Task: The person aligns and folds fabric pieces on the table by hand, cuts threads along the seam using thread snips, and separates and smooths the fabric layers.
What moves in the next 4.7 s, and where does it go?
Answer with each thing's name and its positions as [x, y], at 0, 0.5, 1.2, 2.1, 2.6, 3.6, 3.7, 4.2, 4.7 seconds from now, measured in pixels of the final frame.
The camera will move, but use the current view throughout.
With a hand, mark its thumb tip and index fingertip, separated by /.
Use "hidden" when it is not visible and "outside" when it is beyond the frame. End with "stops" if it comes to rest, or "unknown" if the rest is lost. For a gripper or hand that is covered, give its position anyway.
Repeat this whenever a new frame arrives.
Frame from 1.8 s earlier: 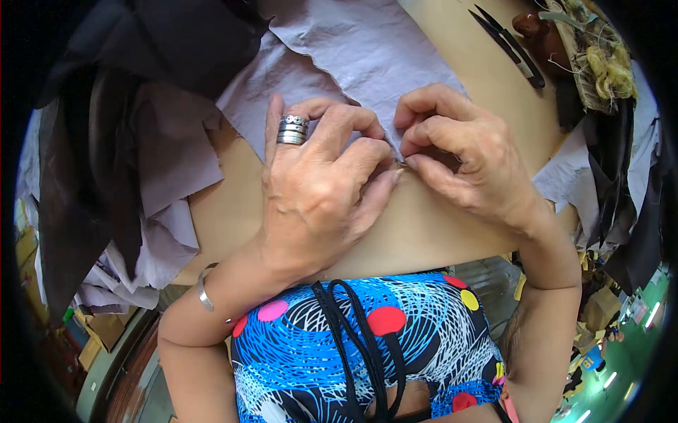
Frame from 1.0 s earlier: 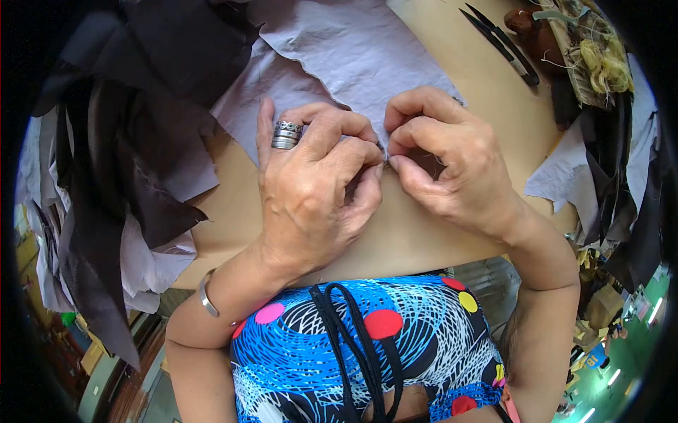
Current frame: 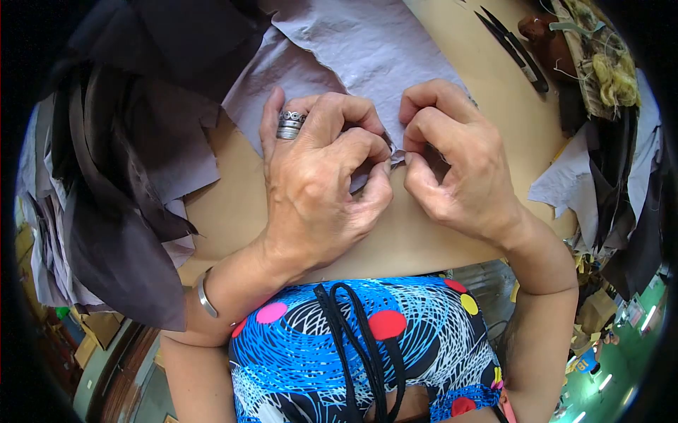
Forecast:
left hand: [372, 167]/[372, 162] [371, 167]/[370, 168] [372, 171]/[366, 166] [366, 156]/[365, 149] [365, 156]/[363, 152] [369, 152]/[368, 145] [368, 155]/[366, 148] [357, 167]/[364, 155] [354, 183]/[399, 157]
right hand: [411, 154]/[418, 144] [397, 141]/[406, 132] [399, 150]/[411, 141] [401, 142]/[398, 128] [407, 140]/[398, 128] [396, 134]/[408, 129] [390, 132]/[404, 127] [441, 105]/[449, 82] [440, 106]/[438, 46]

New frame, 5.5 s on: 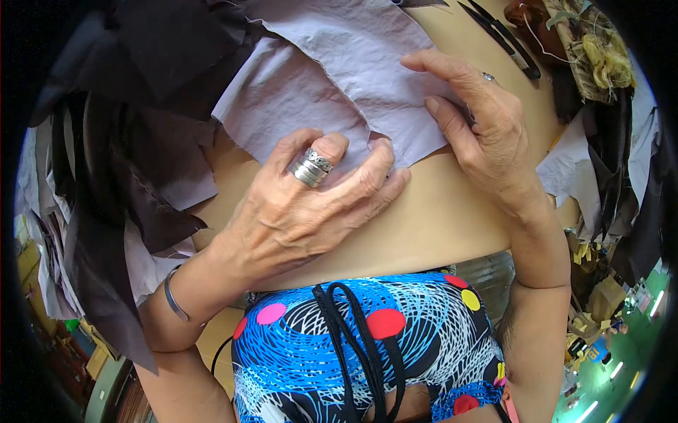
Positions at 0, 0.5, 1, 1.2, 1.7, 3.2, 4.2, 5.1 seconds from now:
lavender seamed fabric piece: [335, 85] [329, 80] [342, 76] [341, 80] [353, 75] [351, 82] [338, 82] [335, 80]
black thread snips: [502, 38] [502, 38] [477, 16] [484, 37] [519, 86] [417, 138] [391, 125] [328, 56]
left hand: [342, 203]/[392, 170] [337, 191]/[377, 156] [357, 201]/[397, 163] [359, 202]/[394, 166] [371, 201]/[395, 170] [378, 203]/[383, 193] [374, 214]/[385, 200] [387, 217]/[403, 200]
right hand: [435, 97]/[410, 59] [428, 97]/[407, 63] [487, 42]/[484, 8] [493, 52]/[485, 14] [516, 95]/[507, 46] [434, 157]/[423, 133] [414, 145]/[416, 137] [362, 73]/[362, 62]

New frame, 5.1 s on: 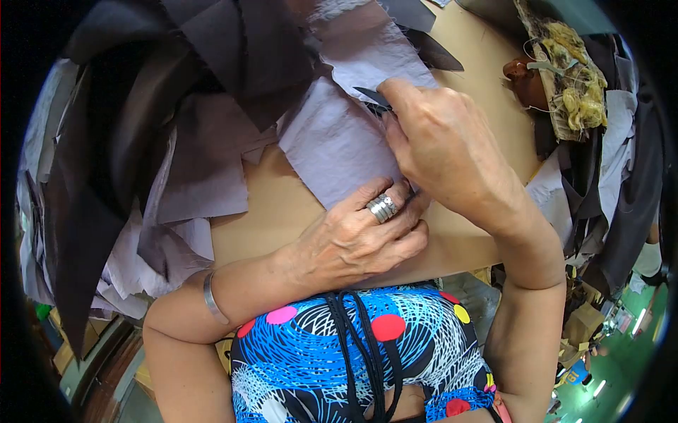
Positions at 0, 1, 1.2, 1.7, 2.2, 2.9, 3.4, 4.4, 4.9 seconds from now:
lavender seamed fabric piece: [366, 118] [387, 130] [386, 125] [388, 133] [391, 131] [381, 129] [386, 128] [390, 124] [389, 119]
black thread snips: [377, 102] [455, 49] [463, 56] [485, 77] stops
left hand: [397, 240]/[413, 226] [368, 196]/[390, 177] [358, 188]/[380, 169] [371, 206]/[402, 189] [376, 199]/[414, 170] [372, 210]/[416, 180] [366, 192]/[408, 158] [368, 194]/[418, 178] [362, 183]/[388, 151]
right hand: [395, 119]/[396, 109] [472, 78]/[463, 46] [455, 91]/[458, 63] [445, 108]/[446, 57] [452, 123]/[435, 77] [444, 117]/[428, 79] [441, 103]/[420, 56] [450, 110]/[422, 68] [430, 82]/[408, 23]

